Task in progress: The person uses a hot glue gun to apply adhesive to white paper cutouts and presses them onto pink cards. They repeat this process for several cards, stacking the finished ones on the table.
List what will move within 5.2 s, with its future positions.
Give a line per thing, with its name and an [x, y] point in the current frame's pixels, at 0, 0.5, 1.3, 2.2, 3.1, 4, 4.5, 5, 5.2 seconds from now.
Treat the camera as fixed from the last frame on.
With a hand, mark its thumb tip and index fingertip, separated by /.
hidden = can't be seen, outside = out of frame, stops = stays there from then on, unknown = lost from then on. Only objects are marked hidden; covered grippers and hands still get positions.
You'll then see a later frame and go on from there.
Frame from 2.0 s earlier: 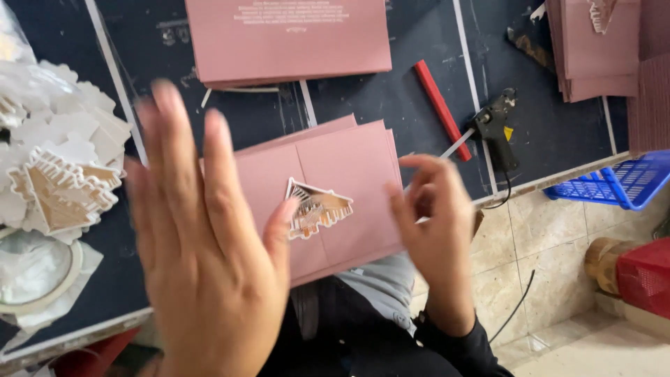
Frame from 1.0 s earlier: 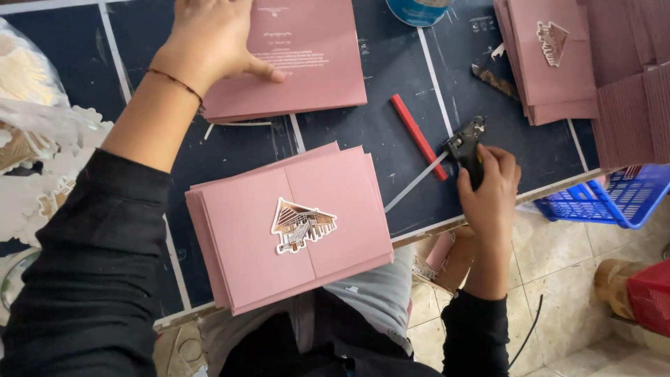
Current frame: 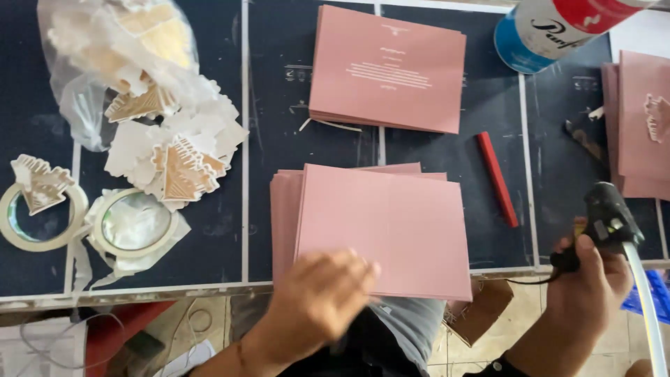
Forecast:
black hot glue gun: [605, 222] [624, 249] [525, 289] [472, 284] [454, 293] [470, 285] [461, 285] [555, 200] [545, 200]
white and gold house cutout: [187, 170] [177, 172] [326, 206] [393, 239] [393, 224] [399, 231] [395, 223] [370, 188] [369, 191]
left hand: [386, 303]/[373, 261] [196, 181]/[151, 169] [318, 222]/[323, 223] [386, 246]/[376, 238] [377, 232]/[369, 223] [385, 239]/[375, 229] [375, 230]/[364, 219] [353, 211]/[349, 201] [354, 213]/[344, 209]
right hand: [583, 239]/[584, 229] [602, 266]/[600, 249] [509, 302]/[519, 269] [442, 276]/[449, 278] [432, 288]/[448, 299] [447, 281]/[459, 292] [447, 282]/[464, 281] [543, 222]/[566, 203] [540, 219]/[569, 193]

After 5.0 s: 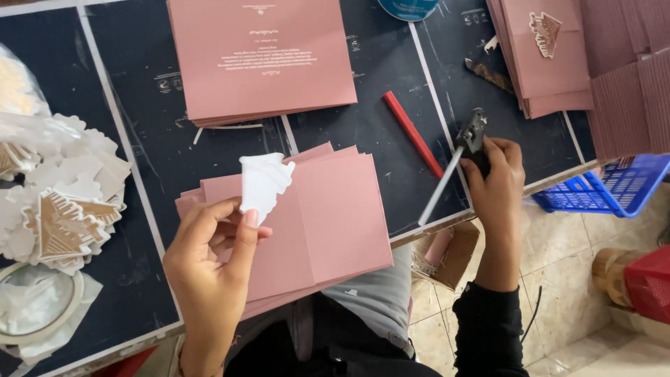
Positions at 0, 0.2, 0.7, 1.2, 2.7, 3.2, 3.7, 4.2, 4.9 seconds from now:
white and gold house cutout: [264, 184] [266, 187] [317, 183] [310, 207] [300, 227] stops
left hand: [254, 214]/[248, 204] [257, 215]/[248, 214] [313, 224]/[305, 220] [296, 252]/[288, 239] [280, 250]/[273, 254] [285, 249]/[275, 258] stops
right hand: [468, 162]/[483, 138] [462, 160]/[480, 128] [316, 226]/[325, 215] [355, 207]/[353, 198] [339, 231]/[341, 232] [331, 229]/[332, 221] stops

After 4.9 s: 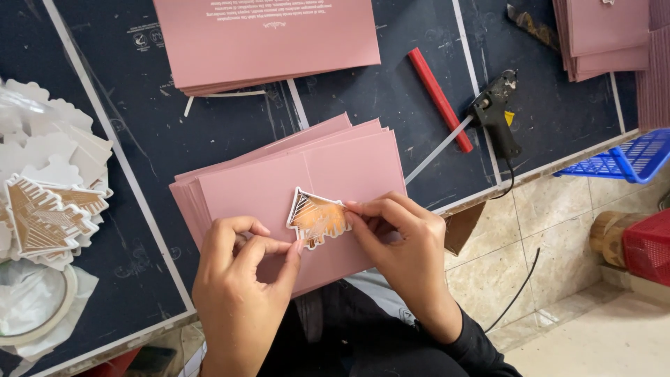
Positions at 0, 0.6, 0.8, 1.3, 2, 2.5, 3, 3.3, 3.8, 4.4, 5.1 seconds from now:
black hot glue gun: [493, 107] [493, 107] [493, 107] [493, 107] [493, 107] [499, 117] [497, 112] [514, 114] [614, 145] [584, 172] [537, 176]
pink folded card: [268, 36] [268, 36] [268, 36] [268, 36] [268, 36] [273, 2] [263, 1] [309, 9] [306, 231] stops
white and gold house cutout: [316, 218] [316, 217] [316, 217] [356, 261] [356, 261] [356, 261] [356, 261] [356, 261] hidden hidden hidden
white and gold house cutout: [51, 215] [51, 215] [51, 215] [51, 215] [51, 215] hidden hidden hidden hidden [46, 213] [18, 213]
white and gold house cutout: hidden hidden hidden hidden hidden hidden hidden hidden hidden [101, 192] [117, 171]
left hand: [298, 236]/[287, 250] [296, 237]/[287, 252] [296, 237]/[283, 252] [399, 231]/[354, 139] [391, 198]/[369, 111] [261, 23]/outside [246, 11]/outside outside [275, 277]/[260, 262] [53, 205]/[8, 213] outside
right hand: [349, 213]/[348, 210] [349, 211]/[352, 213] [352, 211]/[346, 211] [407, 200]/[393, 191] [473, 181]/[464, 178] [496, 144]/[520, 117] [490, 132]/[516, 106] [507, 125]/[527, 113] [609, 175]/[574, 148] [577, 208]/[541, 171] [533, 208]/[502, 182]

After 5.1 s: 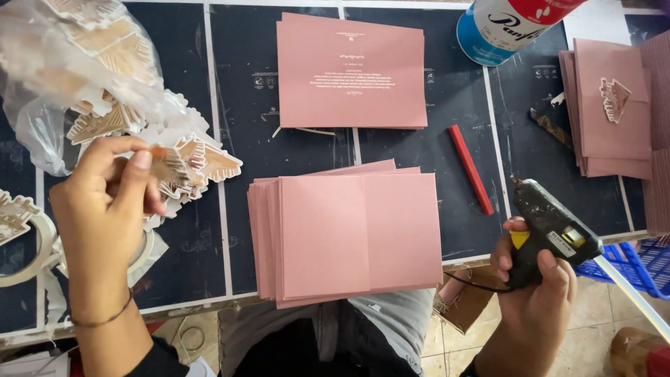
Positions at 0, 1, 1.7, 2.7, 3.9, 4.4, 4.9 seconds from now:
black hot glue gun: [549, 228] [465, 240] [459, 270] [456, 281] [468, 279] [450, 288] [522, 192]
white and gold house cutout: [173, 171] [189, 232] [292, 218] [394, 243] [394, 242] [385, 230] [362, 208]
left hand: [144, 154]/[151, 154] [235, 241]/[175, 226] [269, 237]/[260, 238] [360, 258]/[348, 256] [357, 256]/[345, 253] [343, 247]/[332, 246] [320, 219]/[314, 220]
right hand: [544, 253]/[520, 232] [458, 261]/[435, 240] [433, 276]/[429, 262] [430, 280]/[440, 285] [442, 281]/[451, 282] [430, 288]/[443, 292] [505, 210]/[523, 199]

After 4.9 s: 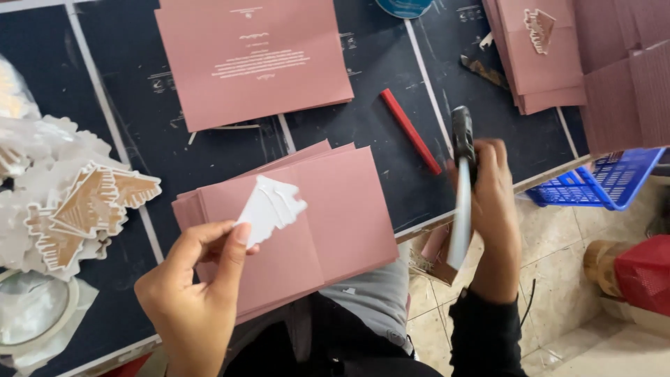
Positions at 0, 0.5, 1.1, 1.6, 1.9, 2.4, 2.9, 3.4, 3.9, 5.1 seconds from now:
black hot glue gun: [464, 145] [446, 137] stops
white and gold house cutout: [269, 209] [267, 194] [323, 180] [322, 218] [314, 225] [308, 230] [306, 229] [306, 229] [306, 229] hidden
left hand: [241, 226]/[237, 228] [255, 220]/[248, 221] [306, 250]/[305, 240] [283, 250]/[280, 246] [285, 246]/[277, 248] [288, 247]/[278, 255] [287, 247]/[278, 255] [287, 245]/[279, 256] [287, 244]/[275, 260] [380, 209]/[347, 116]
right hand: [450, 167]/[466, 152] [427, 163]/[435, 143] [357, 191]/[360, 191] [355, 214]/[355, 216] [349, 221]/[349, 224] [337, 223]/[339, 219] [335, 222]/[335, 218] [334, 222]/[337, 221] [335, 223]/[338, 221] [464, 176]/[461, 170]

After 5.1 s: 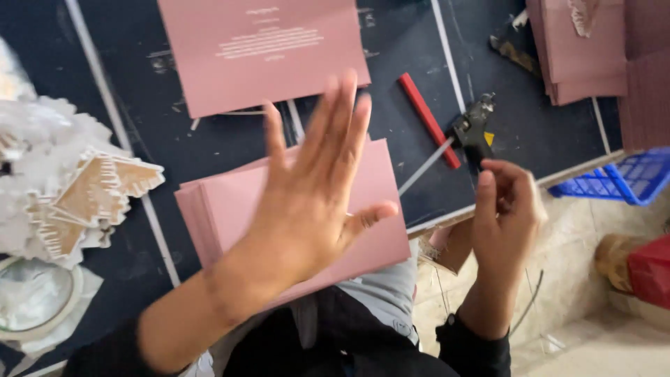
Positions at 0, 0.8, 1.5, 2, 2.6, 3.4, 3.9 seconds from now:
black hot glue gun: [472, 128] [476, 129] [590, 167] [602, 175] [550, 201] [419, 264] [397, 263]
pink folded card: [265, 49] [272, 34] [299, 36] [298, 226] stops
white and gold house cutout: [89, 192] [89, 192] [89, 192] [89, 192] [86, 191] [236, 214] [301, 229]
left hand: [397, 209]/[365, 104] [267, 50]/outside [253, 55]/[222, 33] [285, 283]/[252, 233] [97, 189]/[55, 185] [204, 236]/[189, 245] [279, 254]/[261, 268]
right hand: [488, 171]/[485, 164] [474, 155]/[496, 124] [566, 179]/[561, 159] [578, 182]/[561, 175] [530, 208]/[511, 195] [389, 273]/[393, 255] [367, 273]/[381, 270]

